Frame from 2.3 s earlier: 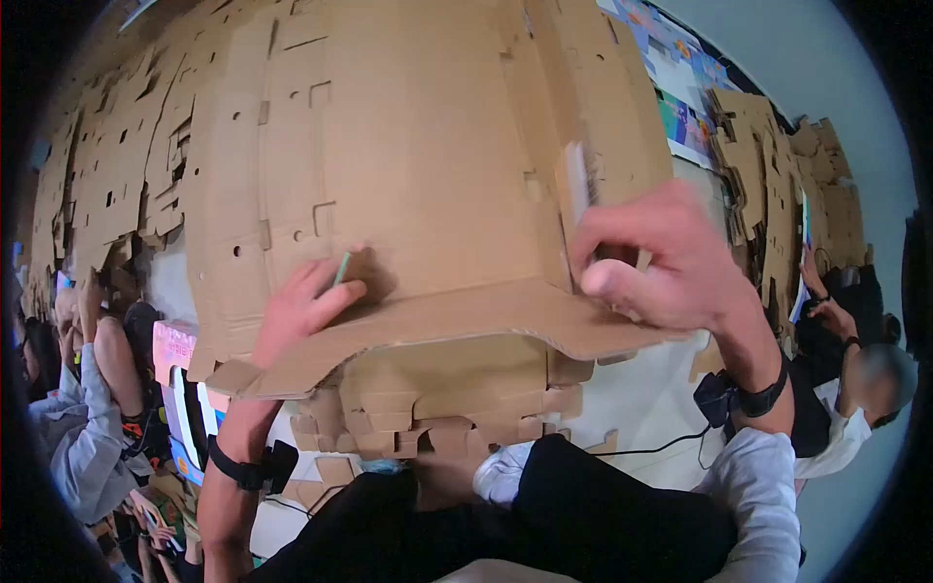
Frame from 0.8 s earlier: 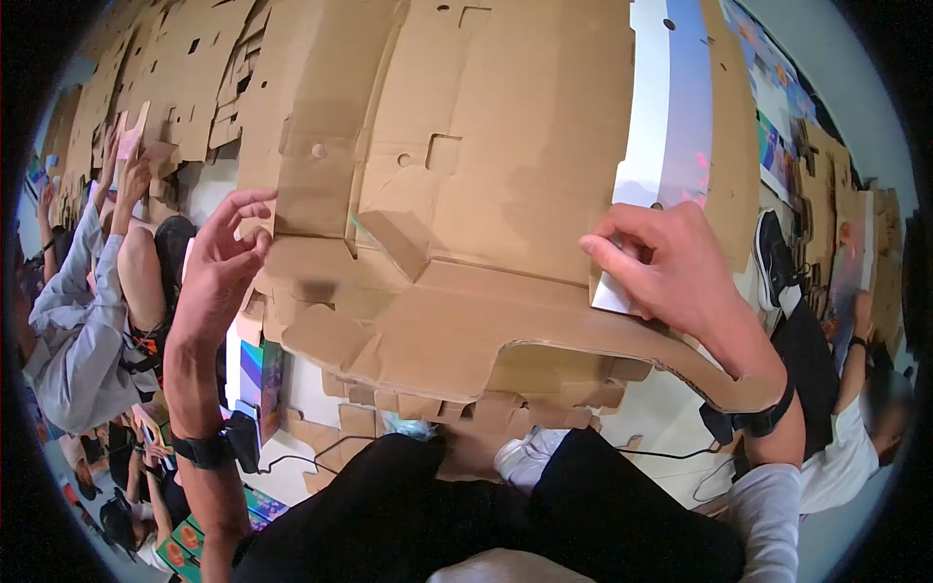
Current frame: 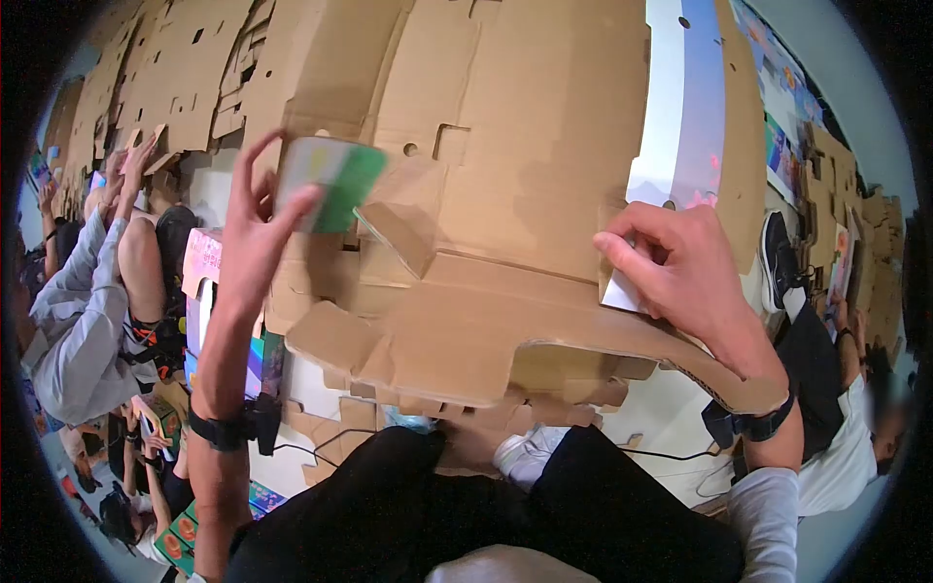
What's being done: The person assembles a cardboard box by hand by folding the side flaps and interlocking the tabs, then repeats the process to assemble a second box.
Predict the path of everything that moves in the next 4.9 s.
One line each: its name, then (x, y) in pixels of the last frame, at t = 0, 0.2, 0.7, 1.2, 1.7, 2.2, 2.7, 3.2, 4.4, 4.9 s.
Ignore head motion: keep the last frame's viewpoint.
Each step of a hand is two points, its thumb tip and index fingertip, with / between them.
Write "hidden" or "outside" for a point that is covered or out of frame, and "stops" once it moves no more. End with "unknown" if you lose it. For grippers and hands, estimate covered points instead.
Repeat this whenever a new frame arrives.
printed cardboard peach box: (510, 168) (526, 175) (524, 175) (593, 172) (620, 157) (607, 169) (618, 177) (609, 163) (590, 163) (585, 160)
left hand: (311, 190)/(285, 135) (354, 213)/(390, 148) (377, 222)/(329, 208) (542, 283)/(559, 261) (587, 253)/(644, 228) (538, 205)/(660, 192) (638, 187)/(663, 182) (581, 249)/(662, 185) (568, 173)/(646, 167) (486, 170)/(436, 95)
right hand: (607, 246)/(618, 250) (607, 245)/(617, 251) (604, 239)/(613, 243) (602, 252)/(618, 258) (676, 180)/(646, 191) (868, 292)/(808, 301) (743, 302)/(777, 261) (714, 240)/(723, 209) (698, 211)/(704, 184) (676, 191)/(680, 142)

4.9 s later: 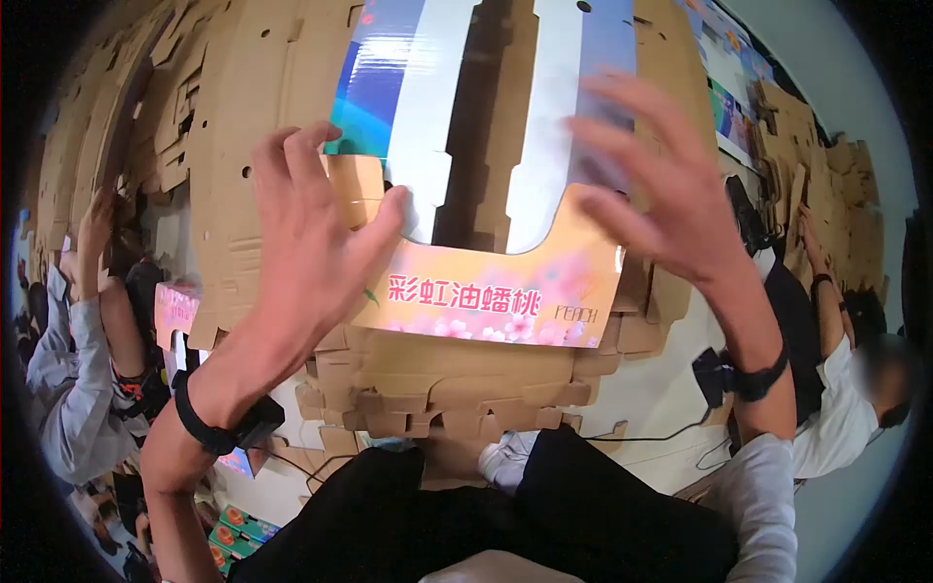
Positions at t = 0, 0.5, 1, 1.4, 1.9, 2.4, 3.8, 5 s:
printed cardboard peach box: (488, 168) (549, 176) (498, 283) (521, 281) (529, 287) (518, 291) (551, 267) (532, 218)
left hand: (389, 198)/(328, 134) (385, 148)/(329, 74) (414, 191)/(419, 94) (425, 201)/(424, 106) (429, 184)/(451, 110) (461, 208)/(466, 115) (379, 192)/(366, 104) (342, 216)/(372, 90)
right hand: (590, 182)/(584, 129) (475, 253)/(544, 246) (493, 282)/(496, 213) (515, 266)/(518, 125) (519, 264)/(523, 134) (523, 263)/(518, 138) (657, 233)/(635, 208) (674, 217)/(681, 234)

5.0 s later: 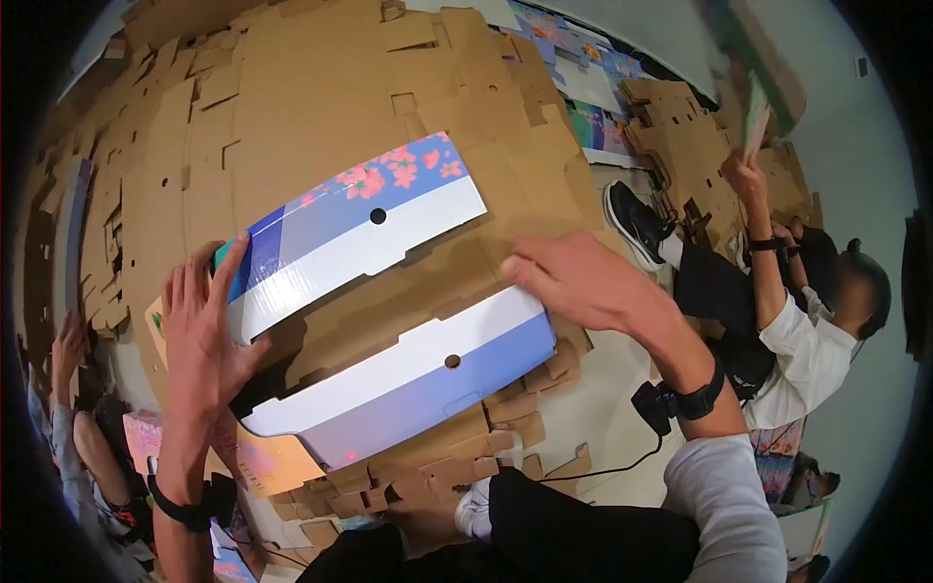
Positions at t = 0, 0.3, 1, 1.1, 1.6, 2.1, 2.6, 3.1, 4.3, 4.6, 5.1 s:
printed cardboard peach box: (379, 309) (375, 313) (373, 316) (375, 315) (388, 305) (378, 318) (432, 340) (415, 302) (440, 354) (485, 377) (465, 387)
left hand: (248, 339)/(239, 238) (251, 335)/(245, 234) (243, 330)/(243, 237) (241, 329)/(242, 238) (247, 343)/(222, 254) (268, 381)/(218, 296) (227, 315)/(238, 313) (257, 189)/(261, 173) (234, 204)/(299, 207) (344, 289)/(364, 281) (361, 383)/(369, 302)
right hand: (503, 266)/(531, 273) (472, 304)/(492, 299) (535, 241)/(547, 263) (553, 265)/(570, 277) (587, 280)/(564, 277) (545, 169)/(515, 178) (442, 174)/(424, 184) (473, 155)/(464, 165) (551, 219)/(513, 213) (576, 186)/(560, 250) (515, 275)/(513, 274)

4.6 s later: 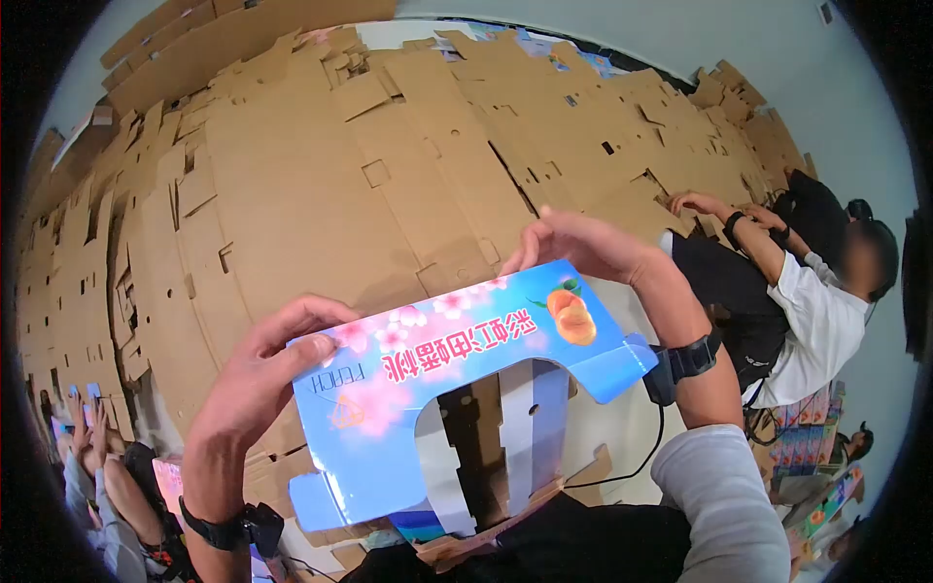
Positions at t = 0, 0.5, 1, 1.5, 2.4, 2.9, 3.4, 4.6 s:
printed cardboard peach box: (466, 401) (454, 410) (449, 404) (446, 404) (450, 419) (450, 418) (447, 406) (395, 368)
left hand: (331, 339)/(351, 328) (360, 415)/(360, 344) (336, 397)/(298, 344) (331, 381)/(312, 342) (331, 378)/(332, 340) (371, 393)/(393, 371) (441, 448)/(430, 443) (388, 382)/(372, 379)
right hand: (535, 210)/(530, 273) (491, 302)/(492, 300) (561, 272)/(522, 295) (542, 285)/(535, 309) (535, 327)/(537, 329) (522, 333)/(534, 300) (466, 434)/(478, 421) (393, 371)/(415, 357)

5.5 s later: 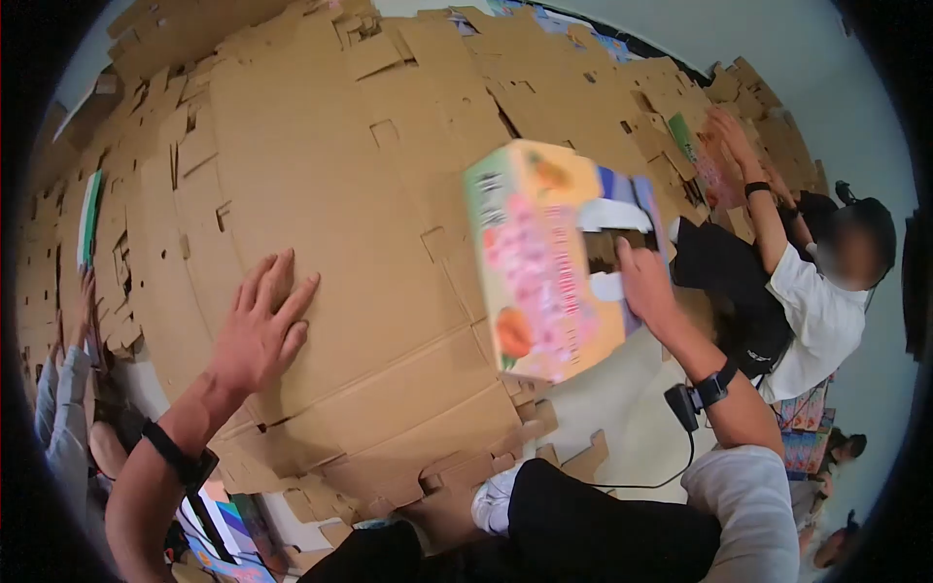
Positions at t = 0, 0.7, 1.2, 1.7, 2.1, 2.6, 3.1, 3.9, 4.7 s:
printed cardboard peach box: (328, 233) (328, 233) (328, 233) (329, 253) (320, 209) (373, 223) (376, 229) (369, 226) (362, 248)
left hand: (297, 326)/(310, 280) (288, 325)/(302, 282) (281, 327)/(297, 282) (283, 324)/(292, 286) (355, 449)/(390, 431) (287, 402)/(297, 361) (276, 400)/(272, 363) (333, 382)/(291, 290) (336, 386)/(312, 313)
right hand: (622, 255)/(621, 255) (652, 438)/(660, 439) (557, 220)/(567, 230) (538, 196)/(540, 209) (609, 129)/(590, 136) (572, 192)/(584, 173) (552, 276)/(548, 286) (458, 272)/(481, 249) (586, 290)/(592, 289)

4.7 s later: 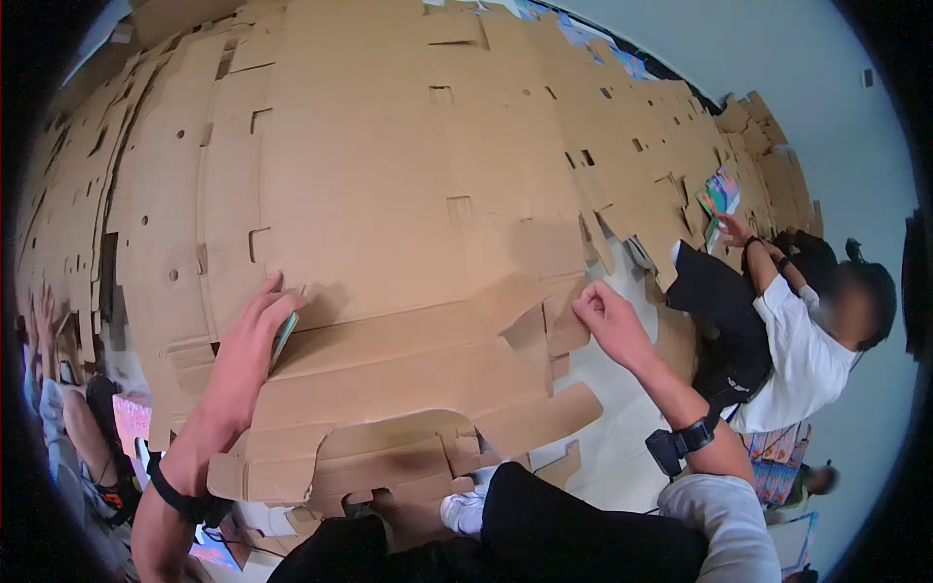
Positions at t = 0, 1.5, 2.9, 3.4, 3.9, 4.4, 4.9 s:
printed cardboard peach box: (357, 233) (360, 242) (348, 260) (353, 263) (394, 266) (350, 287) (364, 288)
left hand: (317, 376)/(300, 297) (314, 366)/(291, 292) (196, 382)/(195, 358) (205, 353)/(194, 321) (361, 379)/(354, 369) (375, 344)/(413, 294) (340, 256)/(370, 227)
right hand: (579, 303)/(586, 302) (520, 284)/(511, 280) (389, 327)/(435, 327) (412, 300)/(433, 303) (440, 230)/(443, 200) (428, 244)/(422, 201) (540, 364)/(551, 300)

